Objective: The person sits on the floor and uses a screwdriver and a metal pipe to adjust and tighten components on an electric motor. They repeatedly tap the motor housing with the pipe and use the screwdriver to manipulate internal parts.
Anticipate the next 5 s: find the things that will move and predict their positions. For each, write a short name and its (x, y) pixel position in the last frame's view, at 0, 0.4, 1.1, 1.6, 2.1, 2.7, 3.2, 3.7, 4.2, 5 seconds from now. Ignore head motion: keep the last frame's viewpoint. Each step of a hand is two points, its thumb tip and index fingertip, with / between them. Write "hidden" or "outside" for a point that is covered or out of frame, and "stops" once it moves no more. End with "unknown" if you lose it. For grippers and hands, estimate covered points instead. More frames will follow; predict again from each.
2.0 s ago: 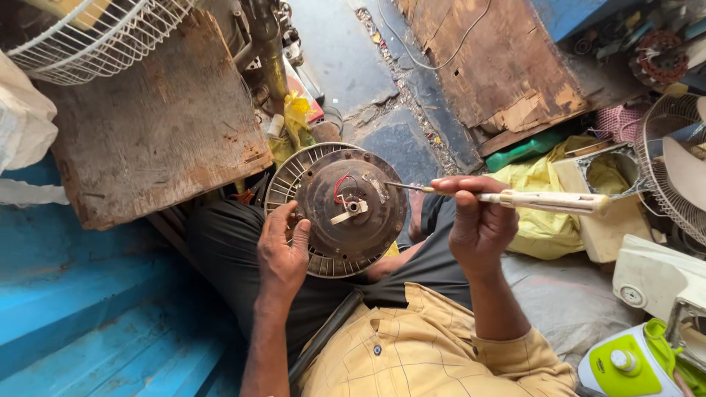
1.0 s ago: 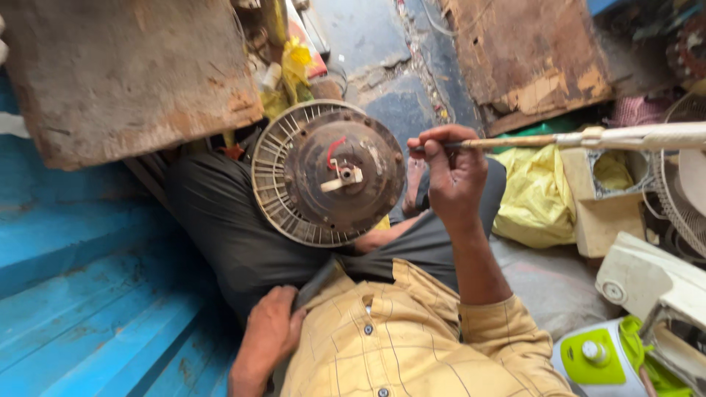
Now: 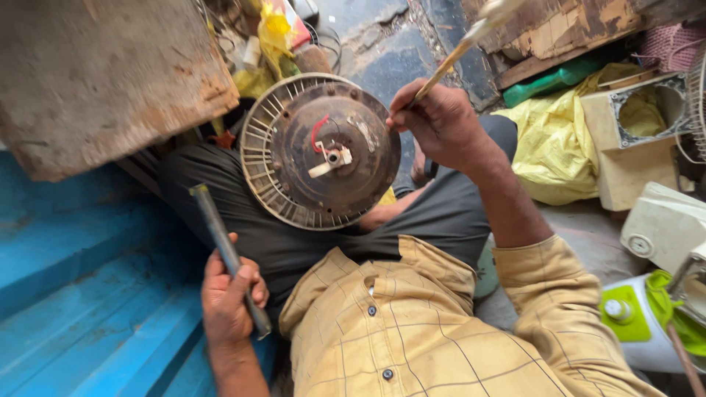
long cream-handled screwdriver: (461, 46) (463, 26) (475, 95) (457, 72) (476, 56) (347, 97) (327, 141) (300, 187) (290, 190) (289, 199)
dark metal pipe: (231, 260) (245, 239) (269, 200) (257, 191) (243, 202) (222, 205) (195, 173) (199, 255) (203, 266) (176, 264)
left hand: (249, 267)/(234, 236) (263, 246)/(242, 218) (277, 215)/(253, 186) (273, 202)/(249, 176) (266, 208)/(242, 179) (267, 206)/(243, 177) (292, 174)/(255, 146) (270, 223)/(242, 199) (185, 251)/(185, 217) (230, 290)/(192, 251)
right hand: (395, 114)/(394, 107) (394, 110)/(392, 103) (403, 116)/(409, 108) (395, 108)/(399, 97) (395, 108)/(395, 102) (382, 123)/(380, 114) (385, 131)/(375, 120) (275, 206)/(290, 165) (258, 207)/(281, 171) (263, 215)/(284, 181)

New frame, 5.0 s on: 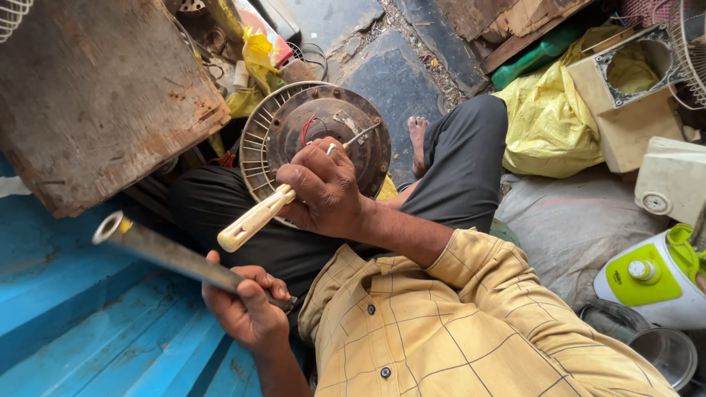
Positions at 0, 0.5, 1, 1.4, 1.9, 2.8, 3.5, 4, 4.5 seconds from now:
long cream-handled screwdriver: (289, 192) (300, 194) (295, 186) (307, 173) (322, 204) (439, 89) (439, 93) (401, 39) (419, 39)
dark metal pipe: (193, 265) (200, 290) (159, 323) (118, 356) (193, 256) (112, 44) (80, 87) (89, 38) (89, 38)
left hand: (247, 289)/(209, 258) (270, 297)/(206, 276) (177, 369)/(95, 373) (203, 335)/(132, 325) (244, 290)/(198, 272) (117, 108)/(81, 73) (103, 14)/outside (392, 109)/(391, 102) (393, 111)/(382, 105)
right hand: (267, 209)/(282, 176) (281, 210)/(291, 182) (276, 205)/(292, 177) (282, 182)/(298, 157) (300, 207)/(308, 192) (433, 108)/(409, 93) (438, 115)/(410, 97) (401, 58)/(370, 63) (383, 39)/outside

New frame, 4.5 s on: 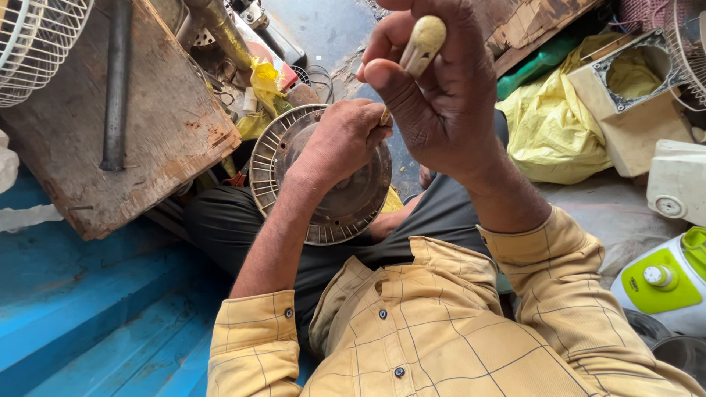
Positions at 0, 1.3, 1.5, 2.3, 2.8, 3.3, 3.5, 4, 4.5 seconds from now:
long cream-handled screwdriver: (405, 72) (405, 109) (423, 101) (338, 101) (370, 84) (366, 89) (358, 100) (358, 88) (365, 99)
round brown fan motor: (336, 176) (336, 176) (336, 176) (329, 161) (330, 160) (328, 161) stops
left hand: (392, 130)/(382, 125) (399, 139)/(393, 121) (312, 109)/(309, 100) (293, 127)/(287, 116) stops
right hand: (372, 74)/(401, 8) (459, 57)/(455, 99) (436, 79)/(426, 115) (388, 50)/(364, 86) (386, 38)/(375, 95) (395, 45)/(404, 85) (406, 55)/(410, 98) (411, 38)/(392, 65) (399, 62)/(390, 98)

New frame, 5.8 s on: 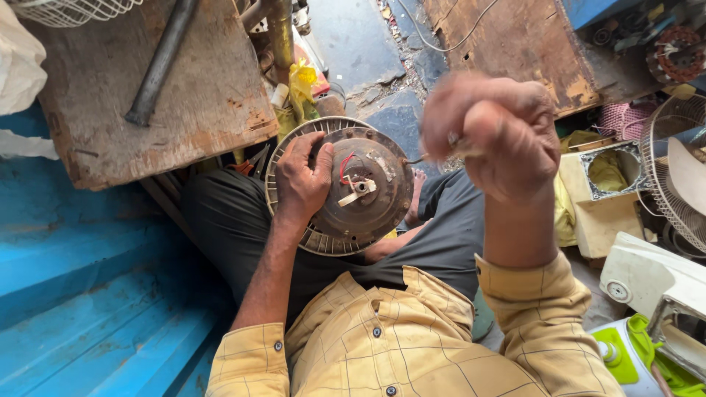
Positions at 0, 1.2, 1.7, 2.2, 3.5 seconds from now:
long cream-handled screwdriver: (455, 151) (458, 192) (443, 164) (445, 165) (408, 174)
left hand: (327, 145)/(321, 133) (425, 175)/(429, 162) (432, 172)/(426, 161) (435, 177)/(416, 168) (420, 171)/(419, 153)
right hand: (499, 155)/(486, 177) (534, 170)/(454, 184) (482, 147)/(476, 117) (462, 138)/(455, 120) (413, 175)/(410, 159)

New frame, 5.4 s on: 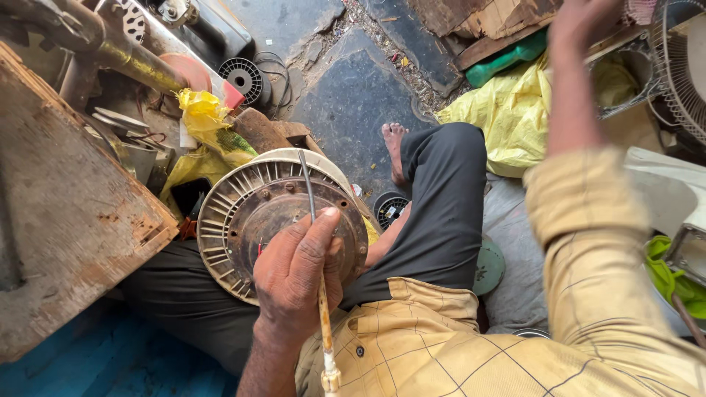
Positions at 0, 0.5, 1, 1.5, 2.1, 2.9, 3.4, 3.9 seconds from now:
long cream-handled screwdriver: (324, 309) outside (177, 381) (184, 271) (37, 197) (54, 283) hidden hidden
round brown fan motor: (296, 237) (296, 237) (312, 230) (296, 251) (299, 247) (305, 235) stops
left hand: (336, 237)/(330, 214) outside/(221, 316) (215, 336)/(223, 318) (228, 324)/(222, 323) (64, 221)/(23, 235) (156, 334)/(144, 339) (246, 256)/(236, 254) (316, 295)/(317, 277)

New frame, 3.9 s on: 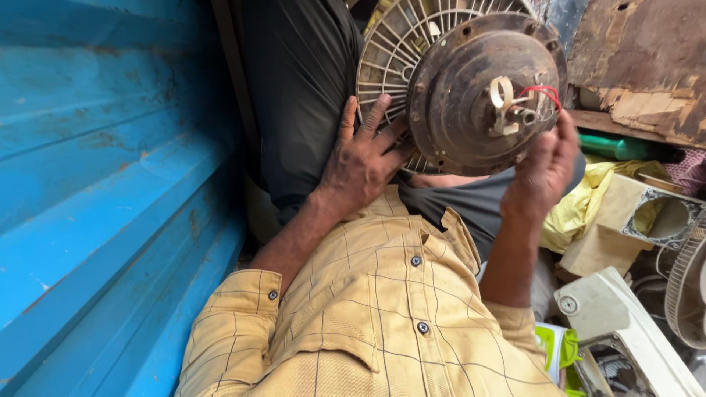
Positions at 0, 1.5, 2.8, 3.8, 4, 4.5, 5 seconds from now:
small thin screwdriver: hidden (463, 122) (470, 124) (467, 129) (473, 123) (493, 125) (494, 123)
left hand: (403, 156)/(422, 144) (453, 142)/(459, 113) (464, 185)/(465, 120) (469, 145)/(468, 120) (463, 169)/(468, 112) (475, 134)/(482, 116) (493, 121)/(470, 133)
right hand: (549, 139)/(566, 115) (482, 134)/(532, 108) (487, 133)/(528, 105) (493, 132)/(535, 105) (493, 133)/(533, 106) (489, 131)/(527, 106) (485, 127)/(525, 101)

